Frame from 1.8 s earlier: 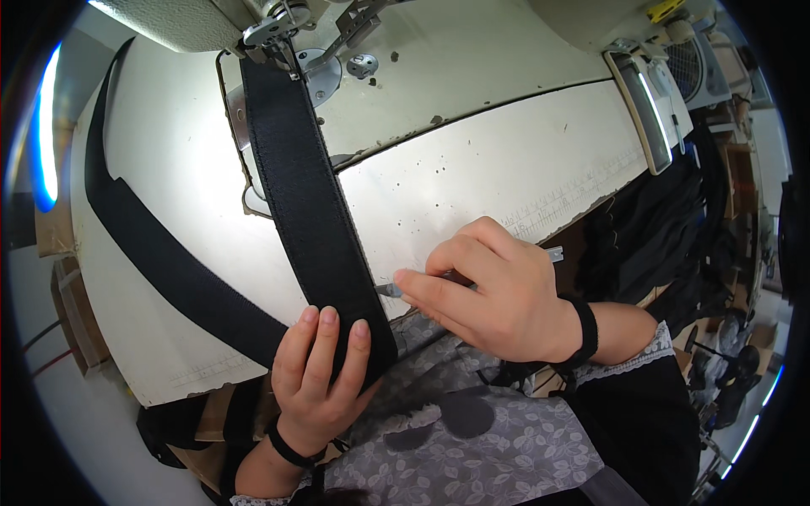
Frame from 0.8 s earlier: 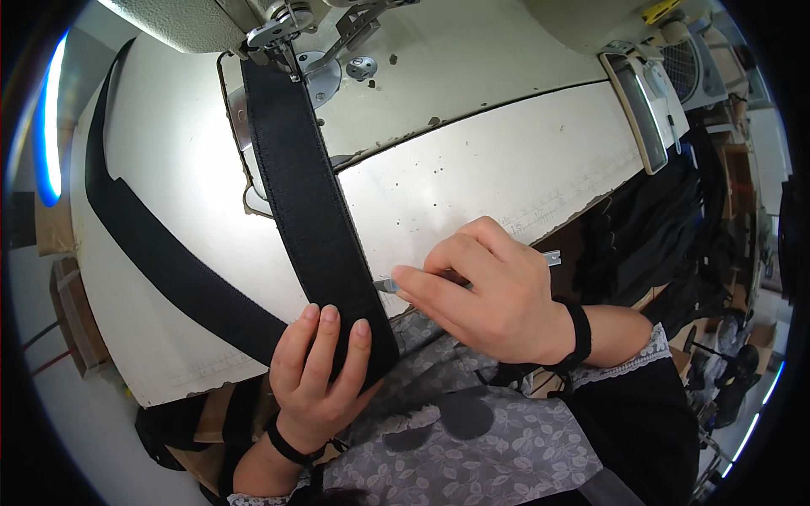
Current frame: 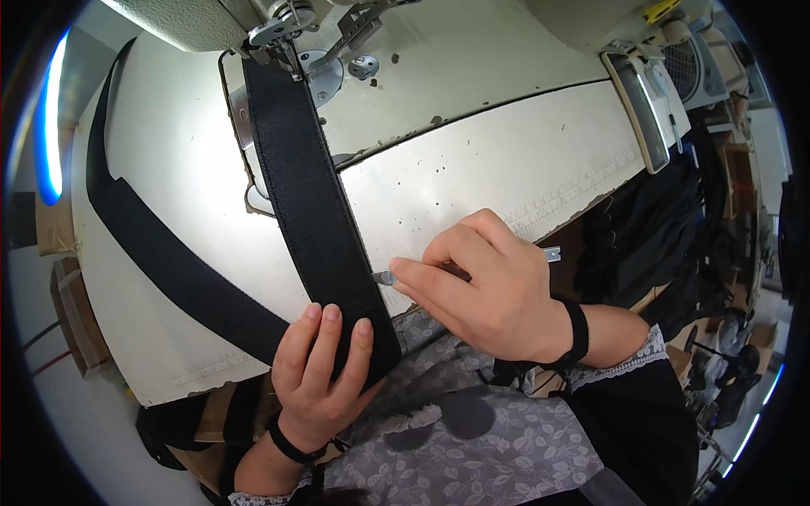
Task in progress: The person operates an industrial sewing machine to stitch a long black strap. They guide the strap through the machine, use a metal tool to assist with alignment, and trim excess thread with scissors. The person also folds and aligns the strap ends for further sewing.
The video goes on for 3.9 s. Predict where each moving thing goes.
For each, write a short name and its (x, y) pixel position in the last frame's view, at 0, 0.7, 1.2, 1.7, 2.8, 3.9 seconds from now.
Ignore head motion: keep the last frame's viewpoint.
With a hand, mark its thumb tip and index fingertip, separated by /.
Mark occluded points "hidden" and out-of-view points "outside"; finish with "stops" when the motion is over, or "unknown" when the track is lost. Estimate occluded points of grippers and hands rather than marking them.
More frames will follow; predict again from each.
slim flat metal tool: (386, 277) (381, 260) (382, 258) (378, 255) (374, 239) (362, 203)
right hand: (434, 283)/(413, 265) (426, 264)/(413, 251) (426, 261)/(413, 250) (408, 260)/(399, 243) (403, 243)/(393, 225) (387, 215)/(383, 196)

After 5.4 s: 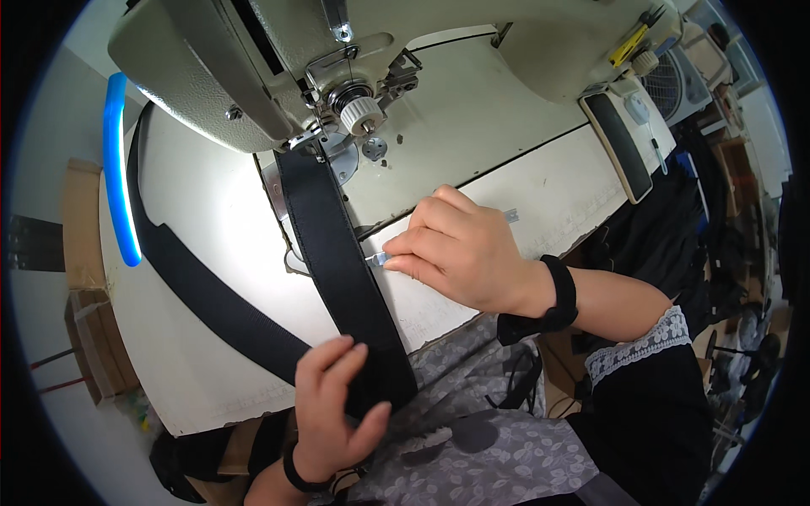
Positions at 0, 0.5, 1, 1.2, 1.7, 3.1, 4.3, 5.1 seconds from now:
long black strap: (351, 297) (336, 287) (336, 289) (340, 291) (335, 277) hidden (339, 278) (339, 277)
slim flat metal tool: (378, 259) (371, 264) (373, 265) (374, 264) (377, 266) (369, 244) stops
left hand: (381, 392)/(350, 343) (356, 302)/(379, 308) (368, 317)/(382, 323) (358, 353)/(319, 332) (391, 357)/(364, 297) unknown
right hand: (397, 265)/(401, 251) (392, 269)/(392, 254) (394, 268)/(397, 256) (398, 267)/(406, 259) (403, 267)/(411, 259) (391, 251)/(392, 238) (382, 246)/(386, 231) (383, 245)/(388, 232)

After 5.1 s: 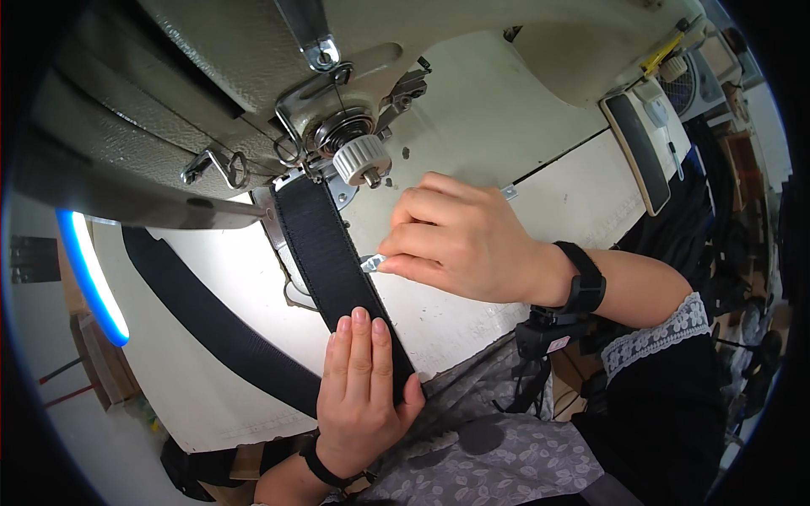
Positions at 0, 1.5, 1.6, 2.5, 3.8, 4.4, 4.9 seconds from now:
long black strap: (346, 296) (337, 275) (337, 276) (342, 279) (332, 274) (363, 313) (371, 321)
slim flat metal tool: (373, 263) (370, 265) (370, 266) (369, 253) (353, 221) (361, 239) (365, 253)
left hand: (403, 376)/(377, 322) (373, 354)/(367, 302) (376, 357)/(371, 304) (381, 359)/(378, 305) (370, 349)/(362, 293) (372, 338)/(344, 261) (377, 349)/(350, 273)
right hand: (393, 267)/(398, 253) (390, 268)/(403, 255) (391, 268)/(404, 255) (392, 257)/(403, 245) (365, 224)/(373, 213) (375, 245)/(385, 230) (384, 255)/(390, 244)

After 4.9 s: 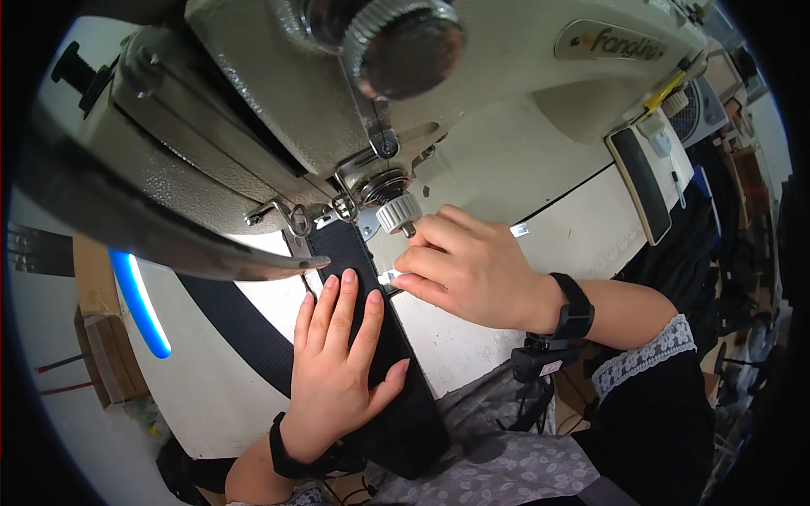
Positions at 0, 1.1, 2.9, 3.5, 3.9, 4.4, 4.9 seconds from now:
long black strap: (391, 339) (381, 321) (389, 338) (389, 338) (389, 337) (389, 342) (385, 320)
slim flat metal tool: (390, 277) (382, 256) (391, 274) (381, 250) (381, 247) (381, 254) (383, 258)
left hand: (394, 365)/(375, 294) (385, 334)/(370, 273) (392, 355)/(386, 291) unknown
right hand: (407, 279)/(413, 270) (393, 259)/(404, 248) (408, 279)/(421, 271) (395, 256)/(405, 247) (392, 254)/(404, 242) (395, 260)/(405, 248) (398, 264)/(409, 254)

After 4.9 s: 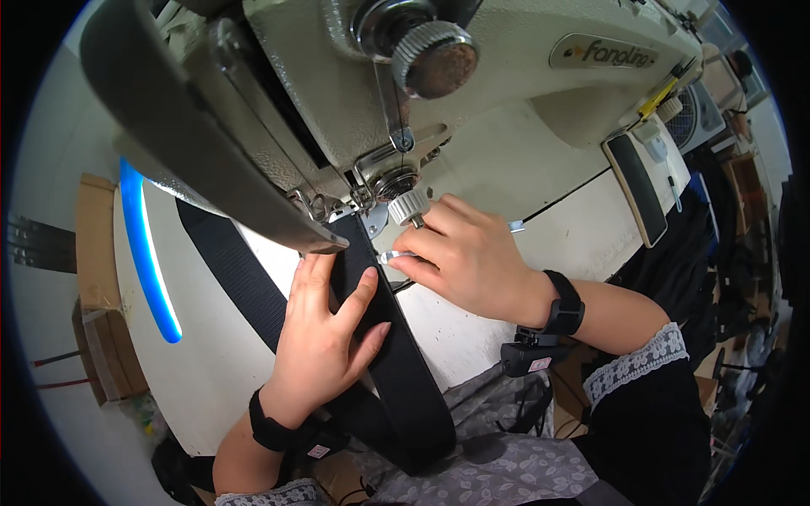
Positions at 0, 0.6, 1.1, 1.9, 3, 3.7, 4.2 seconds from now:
long black strap: (390, 316) (387, 312) hidden hidden hidden (376, 310) (376, 342)
slim flat metal tool: (390, 256) (392, 253) (395, 252) (385, 236) (384, 232) (414, 237) hidden
right hand: (404, 262)/(415, 252) (405, 258)/(416, 250) (405, 255)/(416, 247) (395, 246)/(402, 232) (391, 239)/(404, 229) (406, 247)/(421, 220) (411, 289)/(379, 252)

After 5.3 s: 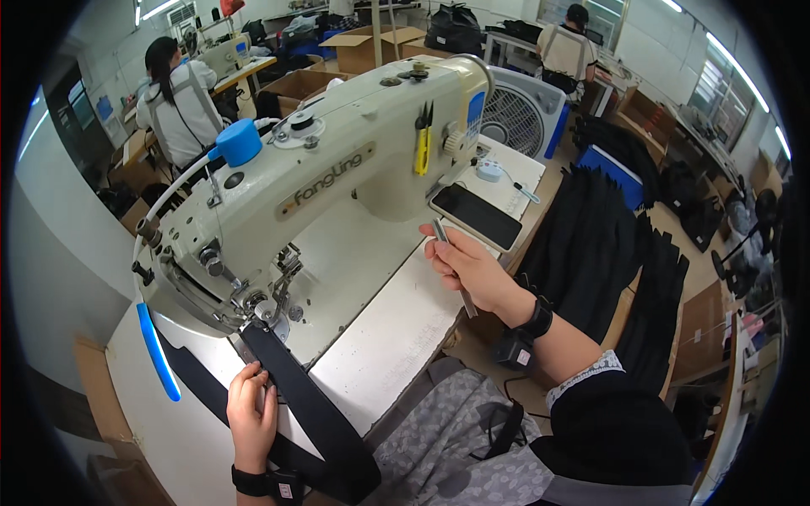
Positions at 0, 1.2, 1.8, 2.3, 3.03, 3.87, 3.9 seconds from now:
long black strap: (314, 407) (324, 412) (320, 426) (296, 452) (291, 448) (334, 431) (333, 432)
slim flat metal tool: (453, 266) (495, 183) hidden hidden hidden hidden hidden
left hand: (270, 392)/(265, 378) (341, 474)/(350, 445) outside/(320, 488) (281, 500)/(272, 481) (278, 455)/(285, 439) (354, 476)/(344, 467) (354, 476)/(345, 467)
right hand: (437, 246)/(419, 239) (500, 188)/(497, 174) (359, 408)/(335, 394) (304, 410)/(288, 396) (295, 427)/(291, 421) (359, 455)/(352, 441) (358, 454)/(350, 439)

